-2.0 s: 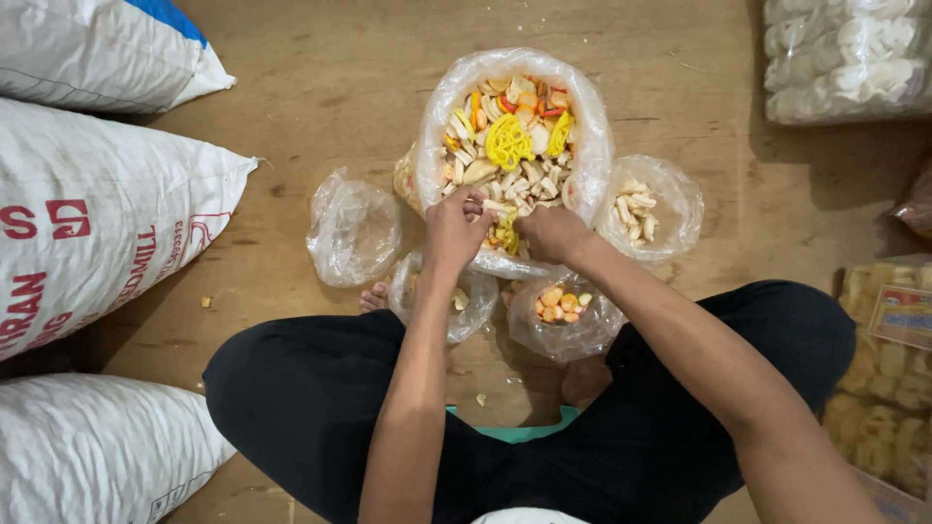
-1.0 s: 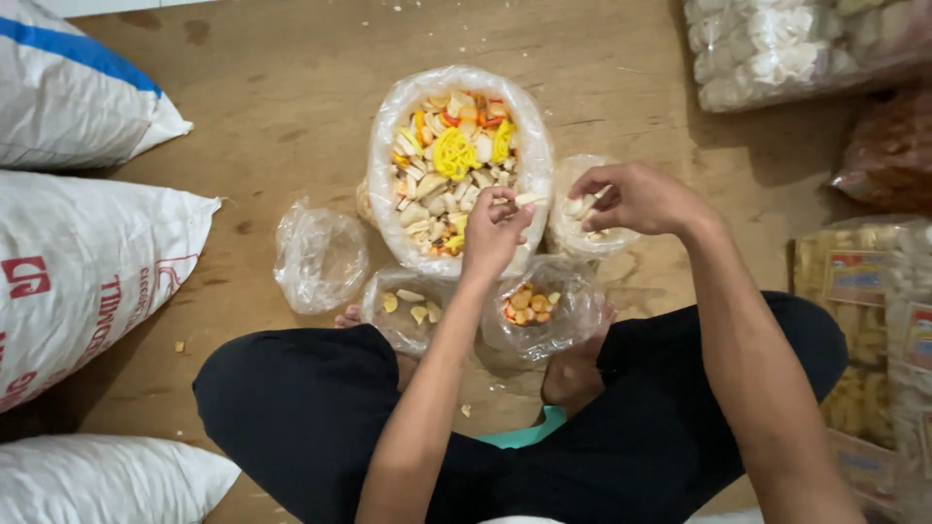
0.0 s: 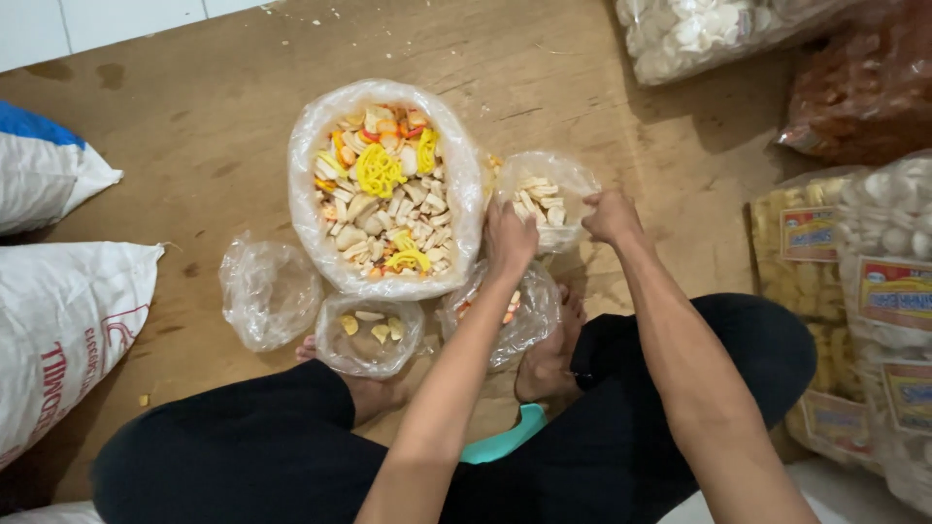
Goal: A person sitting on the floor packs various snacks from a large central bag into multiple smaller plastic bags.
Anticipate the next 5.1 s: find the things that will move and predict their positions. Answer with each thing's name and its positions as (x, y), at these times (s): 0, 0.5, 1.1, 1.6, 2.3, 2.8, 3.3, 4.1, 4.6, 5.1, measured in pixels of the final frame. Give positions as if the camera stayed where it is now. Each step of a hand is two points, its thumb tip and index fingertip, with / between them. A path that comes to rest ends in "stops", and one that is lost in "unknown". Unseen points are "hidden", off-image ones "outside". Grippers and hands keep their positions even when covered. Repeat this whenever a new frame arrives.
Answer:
small clear plastic bag of white crackers: (545, 201) (543, 174) (550, 176) (532, 180) (527, 187) stops
cream oval cracker: (360, 207) (360, 207) (360, 207) (360, 207) hidden hidden hidden hidden (410, 197) (475, 177)
left hand: (534, 217)/(511, 201) (549, 247)/(526, 186) (548, 251)/(528, 186) (510, 257)/(503, 219) (343, 241)/(349, 225) (361, 228)/(366, 214) (334, 235)/(338, 223) (361, 229)/(367, 202) (389, 217)/(395, 172) (390, 237)/(394, 215)
right hand: (584, 223)/(584, 201) (581, 188)/(569, 155) (589, 186)/(578, 157) (546, 192)/(543, 152) (411, 234)/(376, 215) (416, 221)/(373, 204) (425, 229)/(413, 224) (528, 183)/(524, 166) (461, 196)/(446, 156) (479, 187)/(477, 169)

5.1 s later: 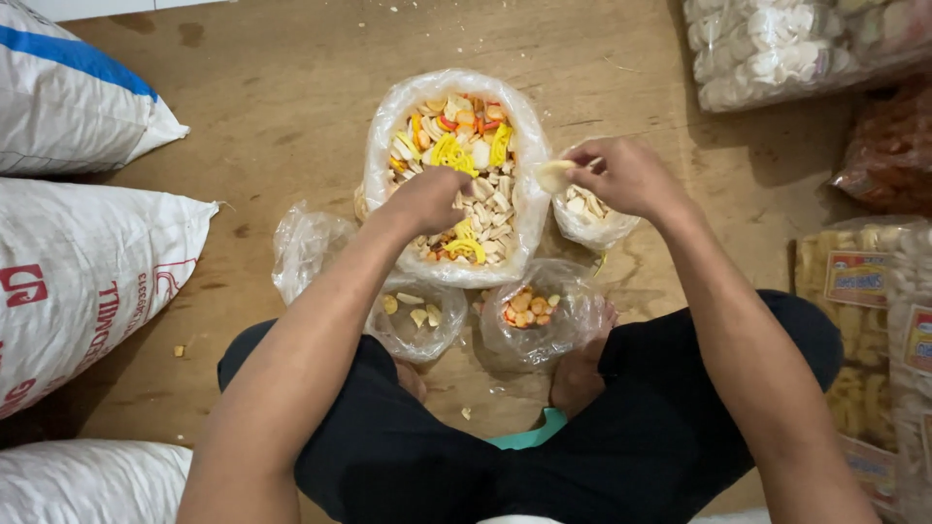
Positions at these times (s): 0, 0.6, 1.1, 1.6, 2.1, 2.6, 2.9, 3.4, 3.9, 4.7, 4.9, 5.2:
cream oval cracker: (553, 175) (561, 190) (582, 186) stops
round white cracker: hidden hidden hidden hidden hidden (500, 173) (595, 137) (607, 181) stops
white cracker piece: hidden hidden hidden hidden hidden hidden hidden hidden hidden (461, 216) (477, 219) (483, 223)
left hand: (462, 221)/(468, 201) (428, 237)/(450, 216) (439, 229)/(454, 200) (431, 218)/(435, 214) (464, 221)/(468, 197) (482, 185)/(502, 173) (464, 184)/(498, 150) (429, 205)/(444, 181) (414, 205)/(419, 202) (451, 219)/(444, 211) (467, 226)/(464, 218) (474, 229)/(472, 224)
right hand: (565, 183)/(563, 166) (551, 203)/(548, 187) (539, 231)/(533, 218) (523, 246)/(520, 235) (497, 240)/(483, 187) (505, 195)/(503, 168) (598, 153)/(604, 130) (613, 163)/(622, 137) (505, 253)/(494, 240) (497, 239)/(490, 214) (495, 239)/(486, 209) (494, 238)/(490, 223)

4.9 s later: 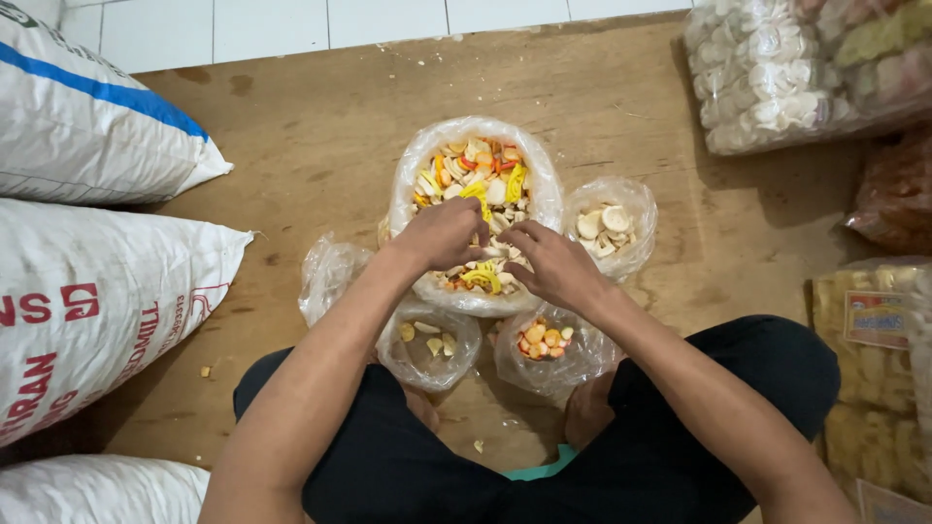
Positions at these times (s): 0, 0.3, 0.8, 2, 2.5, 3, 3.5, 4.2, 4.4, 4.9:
large yellow lattice cracker: (475, 198) (475, 198) (475, 198) (475, 198) (475, 198) (479, 203) (481, 205) (480, 178) (469, 147) (469, 147)
white cracker piece: (492, 250) (498, 254) (599, 193) (598, 242) hidden hidden hidden hidden hidden hidden
left hand: (482, 256)/(480, 249) (489, 259)/(487, 254) (469, 246)/(474, 224) (441, 264)/(436, 243) (456, 267)/(489, 233) (465, 245)/(480, 220) (483, 249)/(480, 221) (481, 213)/(481, 201) (465, 204)/(461, 172) (442, 238)/(445, 213)
right hand: (508, 269)/(500, 241) (508, 269)/(504, 254) (601, 206)/(602, 194) (561, 289)/(574, 280) (557, 297)/(564, 285) (549, 303)/(551, 288) (547, 303)/(548, 288) (538, 301)/(537, 285) (535, 296)/(534, 280) (503, 232)/(490, 215)

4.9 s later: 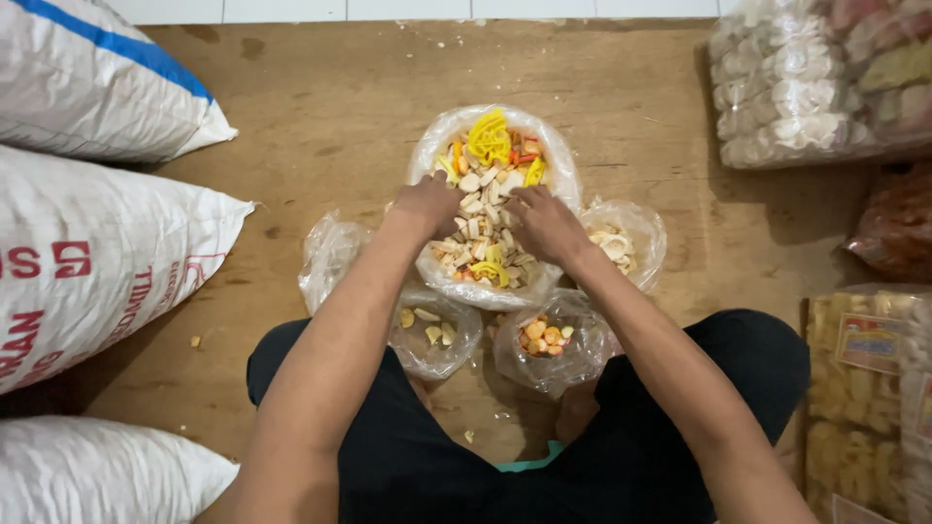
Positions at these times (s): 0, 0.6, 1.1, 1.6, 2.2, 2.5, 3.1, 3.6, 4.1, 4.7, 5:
small yellow lattice cracker piece: (534, 172) (534, 172) (534, 172) (522, 196) (524, 229) (526, 246) stops
large round white cracker: (511, 182) (511, 182) (511, 182) (515, 195) (521, 210) (523, 217) (580, 234) (628, 249) stops
left hand: (453, 229)/(458, 204) (448, 247)/(450, 215) (455, 228)/(454, 208) (455, 212)/(460, 185) (455, 241)/(457, 224) (453, 250)/(462, 236) (462, 265)/(468, 249) (453, 259)/(457, 249) (481, 277)/(504, 253) (461, 271)/(468, 268) (465, 278)/(471, 269)
right hand: (516, 229)/(504, 210) (492, 210)/(466, 167) (486, 275)/(473, 256) (512, 240)/(492, 215) (508, 244)/(500, 233) (518, 225)/(517, 218) (634, 238)/(638, 216) (545, 251)/(540, 233) (522, 250)/(512, 231) (600, 246)/(605, 221) (553, 252)/(550, 234)

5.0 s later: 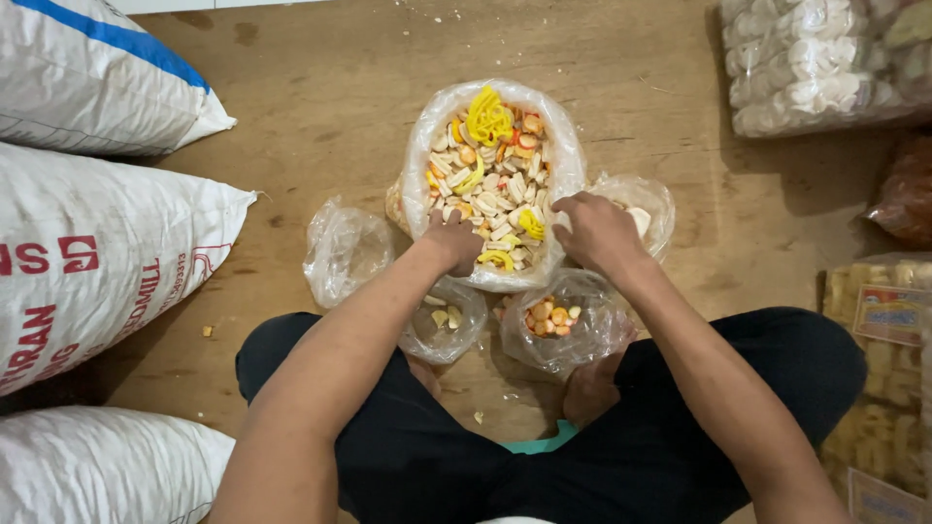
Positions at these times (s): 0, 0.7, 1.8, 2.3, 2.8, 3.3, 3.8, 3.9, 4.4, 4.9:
small white cracker pieces: hidden hidden hidden hidden (507, 217) (507, 224) (509, 220) (509, 220) (557, 213) (609, 213)
left hand: (468, 261)/(474, 251) (462, 251)/(467, 241) (468, 248)/(469, 240) (472, 245)/(469, 233) (511, 227)/(490, 221) (509, 232)/(504, 227) (507, 236)/(504, 225) (507, 232)/(504, 224) (506, 230)/(510, 212) (485, 240)/(496, 226)
right hand: (556, 231)/(553, 213) (527, 243)/(524, 234) (524, 252)/(518, 240) (523, 252)/(517, 241) (513, 250)/(512, 210) (511, 245)/(509, 232) (513, 239)/(517, 228) (511, 239)/(515, 225) (540, 228)/(550, 214) (594, 232)/(607, 211)

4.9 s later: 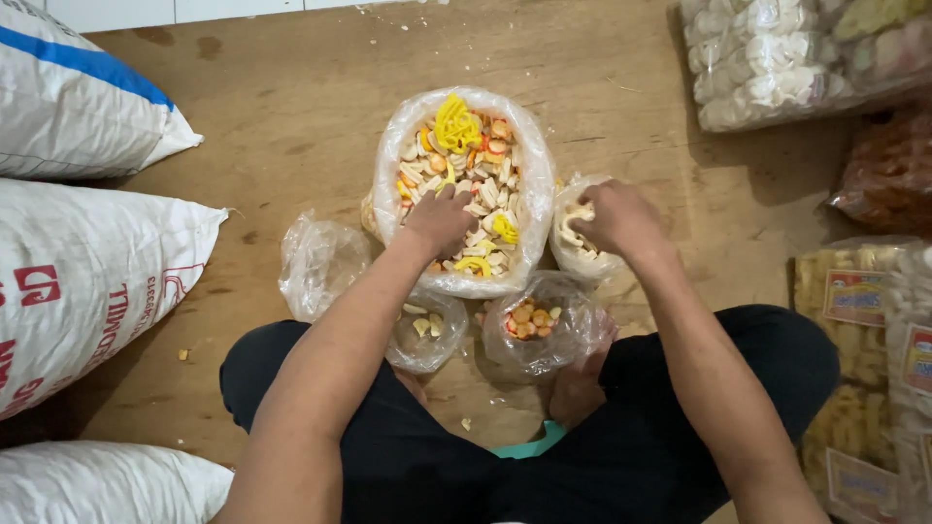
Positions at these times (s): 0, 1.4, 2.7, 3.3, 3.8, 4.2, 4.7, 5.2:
white cracker chip: hidden hidden (510, 208) (603, 213) hidden hidden hidden hidden
white oval cracker slice: hidden hidden (487, 212) (474, 207) (509, 218) (592, 227) stops
left hand: (461, 247)/(471, 232) (459, 230)/(456, 221) (487, 226)/(491, 196) (476, 220)/(488, 183) (505, 224)/(510, 182) (469, 239)/(475, 236) (479, 250)/(481, 246) (499, 251)/(480, 238)
right hand: (566, 233)/(578, 212) (511, 249)/(511, 240) (504, 220)/(501, 181) (597, 223)/(594, 203) (523, 229)/(516, 212) (597, 236)/(598, 222) (518, 264)/(512, 253) (504, 269)/(504, 259)

